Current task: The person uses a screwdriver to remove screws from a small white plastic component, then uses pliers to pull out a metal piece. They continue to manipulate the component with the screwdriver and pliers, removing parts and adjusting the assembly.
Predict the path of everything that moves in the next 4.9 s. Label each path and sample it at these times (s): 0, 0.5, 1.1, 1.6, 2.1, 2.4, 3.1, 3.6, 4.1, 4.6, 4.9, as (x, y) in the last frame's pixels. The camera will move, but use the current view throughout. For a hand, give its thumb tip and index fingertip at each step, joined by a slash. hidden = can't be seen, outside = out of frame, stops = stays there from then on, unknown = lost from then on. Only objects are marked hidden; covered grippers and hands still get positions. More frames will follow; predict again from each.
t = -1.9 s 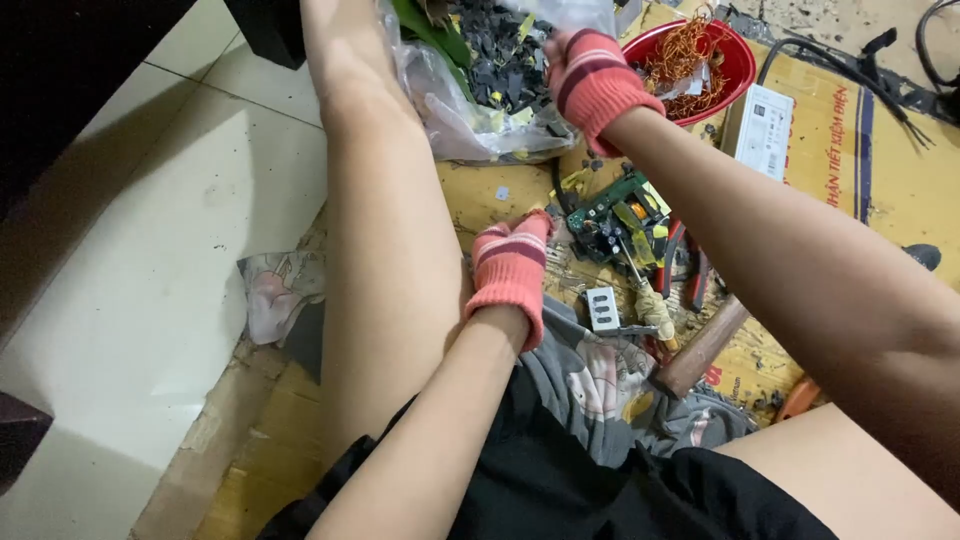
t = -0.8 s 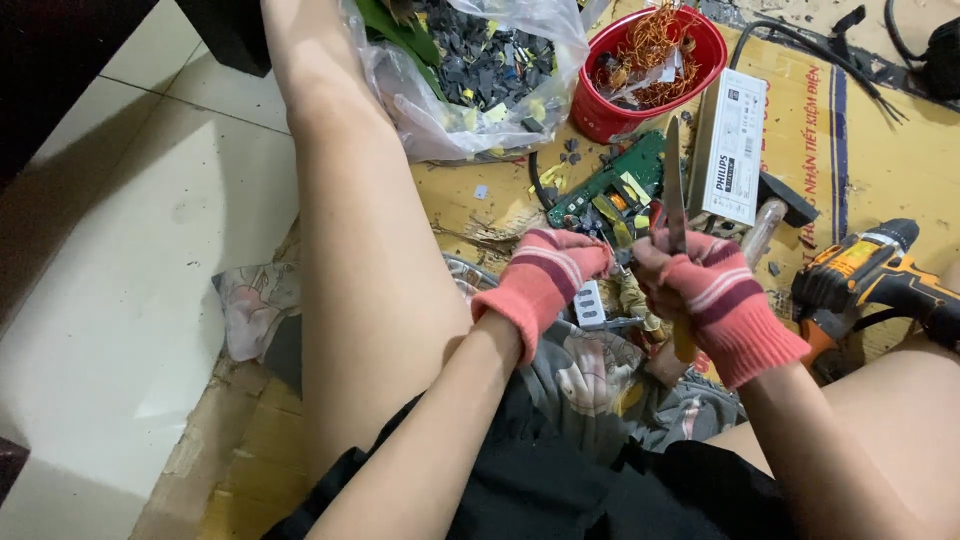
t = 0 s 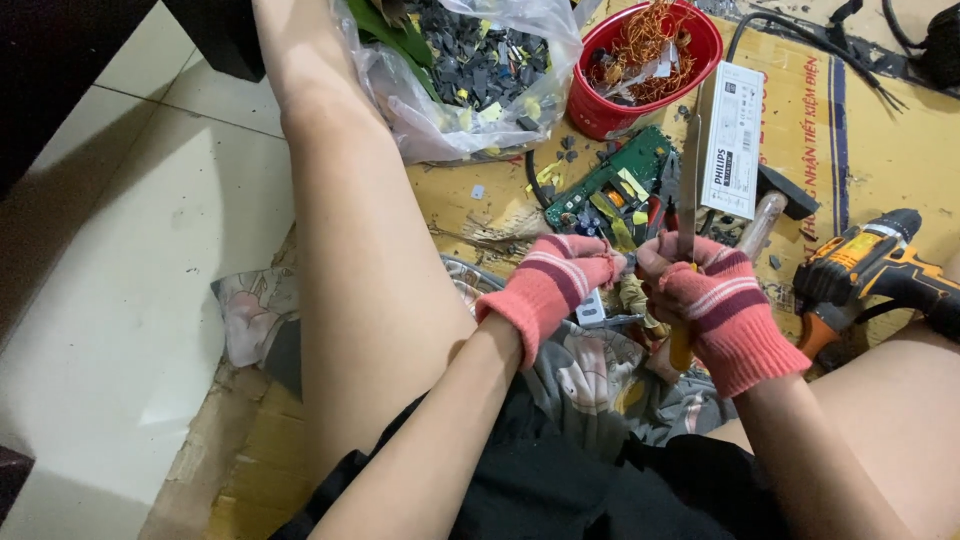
yellow-handled knife: (686, 243) (704, 236) (681, 243) (680, 247) (687, 244) (705, 243) (613, 249) (612, 251) (601, 250) (609, 243) (601, 251)
small dark coil component: (629, 262) (607, 247) (625, 250) (624, 253) (623, 252) (606, 254) (599, 241) (595, 243) (586, 244) (594, 243) (585, 251)
left hand: (613, 268)/(618, 267) (577, 263)/(609, 249) (619, 240)/(618, 237) (616, 243)/(615, 240) (609, 241)/(604, 241) (606, 241)/(597, 243) (603, 231)/(595, 217) (597, 226)/(589, 222) (600, 231)/(590, 225) (595, 220)/(586, 217) (583, 228)/(571, 225)
right hand: (641, 257)/(644, 254) (668, 235)/(675, 243) (639, 241)/(645, 243) (638, 245)/(638, 246) (642, 240)/(644, 245) (667, 239)/(663, 240) (616, 243)/(605, 208) (619, 246)/(606, 210) (603, 256)/(592, 230) (610, 248)/(602, 218) (601, 265)/(603, 231)

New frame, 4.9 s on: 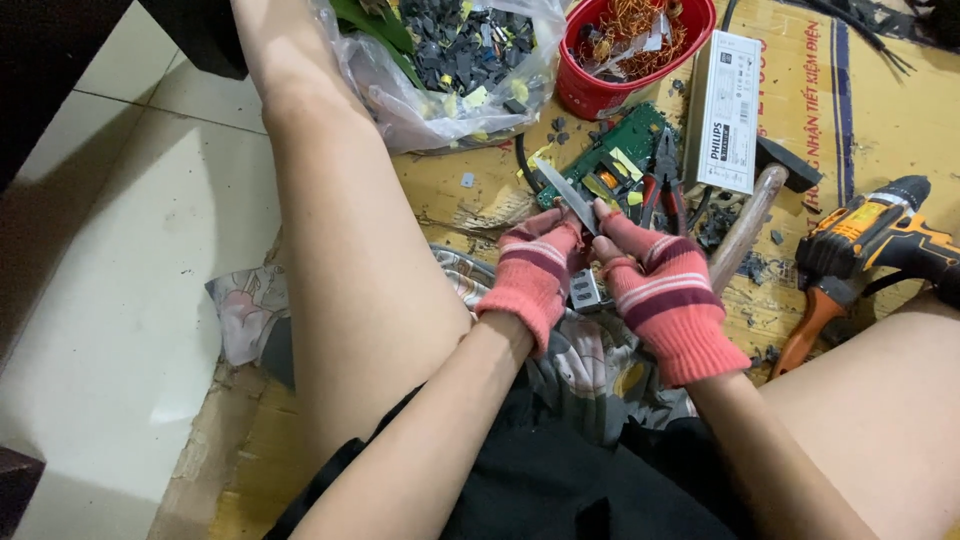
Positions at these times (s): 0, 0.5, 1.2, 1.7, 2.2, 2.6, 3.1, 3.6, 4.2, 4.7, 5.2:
yellow-handled knife: (598, 234) (584, 239) (579, 245) (576, 237) (586, 232) (592, 227) (582, 81) (540, 104) (580, 170) (526, 83) (543, 166)
small dark coil component: (585, 233) (576, 245) hidden hidden (570, 233) (580, 230) (503, 190) (507, 199) (521, 200) (502, 189) (522, 187)
left hand: (581, 209)/(569, 206) (571, 224)/(579, 213) (574, 234)/(564, 217) (570, 246)/(567, 225) (572, 226)/(574, 211) (563, 215)/(574, 208) (485, 186)/(498, 179) (492, 182)/(497, 191) (500, 187)/(515, 195) (486, 183)/(497, 183) (515, 184)/(513, 184)
right hand: (599, 249)/(601, 212) (587, 261)/(579, 224) (580, 248)/(581, 219) (578, 245)/(576, 224) (588, 253)/(587, 216) (588, 236)/(592, 215) (576, 76)/(566, 77) (500, 131)/(507, 144) (537, 177)/(537, 178) (490, 104)/(473, 79) (527, 184)/(528, 175)

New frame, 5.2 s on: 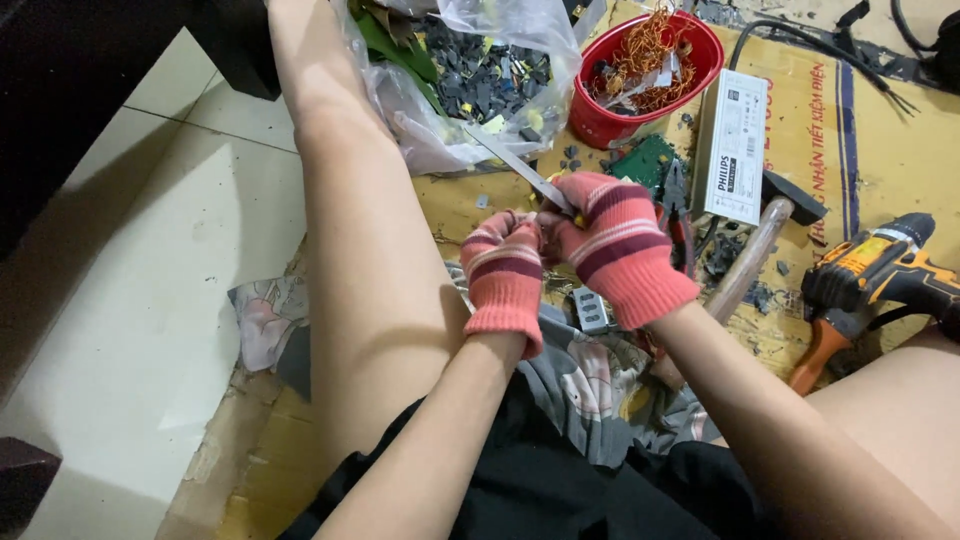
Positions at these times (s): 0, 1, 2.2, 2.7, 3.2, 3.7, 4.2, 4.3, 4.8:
yellow-handled knife: (564, 204) (621, 255) (671, 291) (667, 287) (661, 297) (697, 306) (700, 309) (695, 310) (669, 327)
small dark coil component: (543, 222) (579, 261) (632, 295) (618, 279) (629, 297) (674, 302) (684, 304) (691, 302) (653, 324)
left hand: (536, 219)/(534, 218) (564, 242)/(568, 246) (632, 299)/(625, 288) (612, 281)/(613, 274) (628, 284)/(620, 272) (675, 269)/(668, 262) (692, 287)/(683, 280) (700, 295)/(691, 287) (662, 281)/(657, 273)
right hand: (548, 220)/(549, 212) (601, 270)/(587, 264) (659, 313)/(638, 307) (639, 280)/(627, 280) (668, 279)/(643, 300) (710, 290)/(685, 282) (712, 305)/(692, 294) (710, 317)/(691, 300) (661, 331)/(664, 307)

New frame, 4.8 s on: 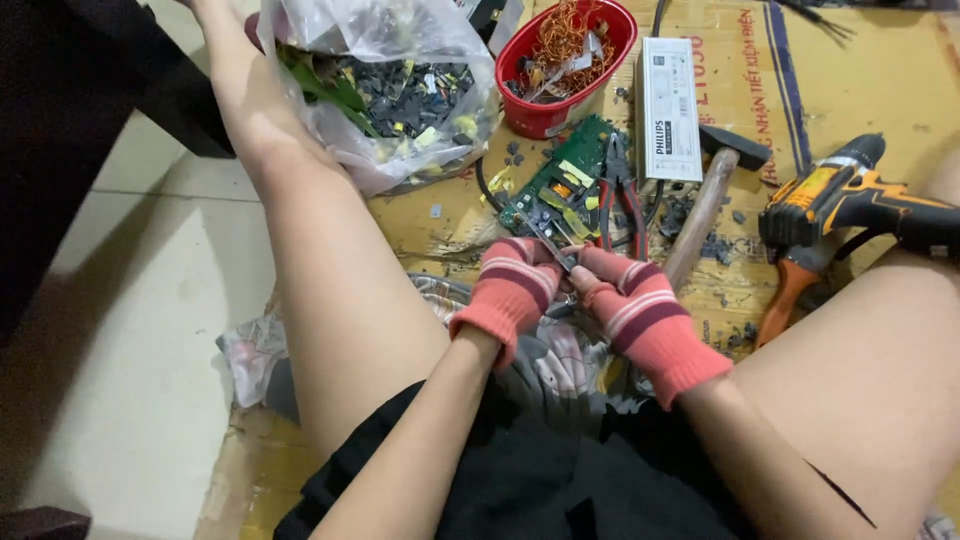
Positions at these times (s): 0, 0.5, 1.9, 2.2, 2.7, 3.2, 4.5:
yellow-handled knife: (574, 273) (553, 240) (558, 262) (559, 265) (540, 253) (580, 264) (553, 244)
small dark coil component: (564, 274) (544, 244) (537, 252) (535, 254) (535, 268) (532, 264) (547, 248)
left hand: (558, 233)/(560, 227) (533, 228)/(539, 221) (530, 239)/(537, 252) (527, 246)/(536, 247) (525, 259)/(520, 255) (522, 246)/(531, 243) (537, 251)/(547, 239)
right hand: (563, 279)/(571, 256) (554, 233)/(557, 230) (552, 242)/(539, 221) (554, 252)/(541, 229) (538, 263)/(542, 245) (563, 281)/(551, 274) (553, 248)/(541, 231)

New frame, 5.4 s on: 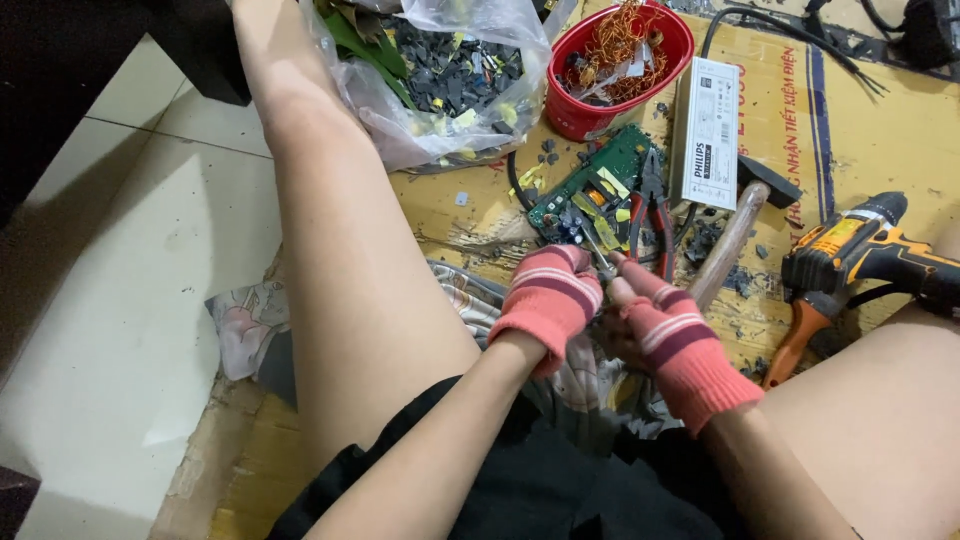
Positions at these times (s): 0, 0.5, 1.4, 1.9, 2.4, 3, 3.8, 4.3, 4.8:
yellow-handled knife: (617, 282) (610, 283) (609, 282) (625, 272) (619, 267) (637, 295) (653, 334) (674, 329) (753, 343)
left hand: (589, 268)/(592, 260) (587, 267)/(591, 260) (585, 258)/(588, 256) (597, 267)/(602, 269) (591, 260)/(596, 265) (588, 273)/(588, 285) (543, 231)/(549, 238) (510, 121)/(514, 123) (493, 242)/(489, 233)
right hand: (615, 292)/(610, 262) (616, 289)/(606, 276) (603, 291)/(594, 298) (627, 277)/(623, 263) (625, 264)/(624, 255) (639, 282)/(631, 269) (616, 331)/(589, 306) (635, 330)/(608, 315) (672, 340)/(644, 315)

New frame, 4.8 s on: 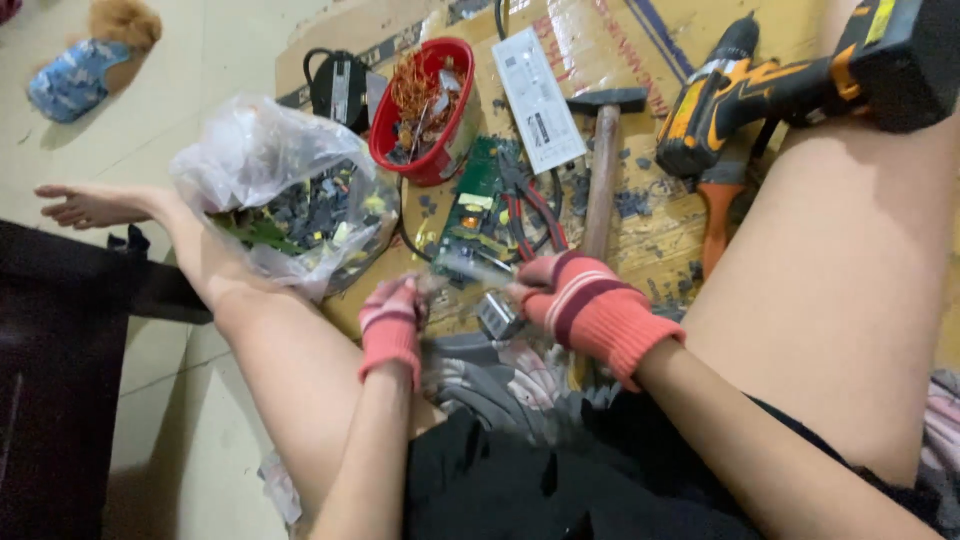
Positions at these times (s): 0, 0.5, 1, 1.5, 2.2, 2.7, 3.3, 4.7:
yellow-handled knife: (518, 285) (574, 238) (607, 221) (617, 244) (605, 248) stops
slotted silver-white metal piece: (498, 315) (498, 315) (498, 315) (498, 315) (497, 284) (496, 263) (507, 277) (526, 295)
screwdriver with wrapped handle: (518, 280) (518, 280) (518, 280) (518, 280) (526, 282) (527, 286) (533, 264) (526, 277)
left hand: (408, 282)/(409, 275) (463, 280)/(465, 283) (449, 285)/(455, 282) (478, 286)/(477, 296) (503, 300)/(479, 321) (476, 234)/(511, 253) (524, 286)/(520, 266) (528, 313)/(538, 297)
right hand: (515, 301)/(509, 285) (562, 234)/(561, 212) (609, 227)/(620, 211) (575, 241)/(588, 239) (548, 284)/(557, 281) (542, 291)/(556, 274) (538, 274)/(561, 247) (510, 280)/(517, 266)

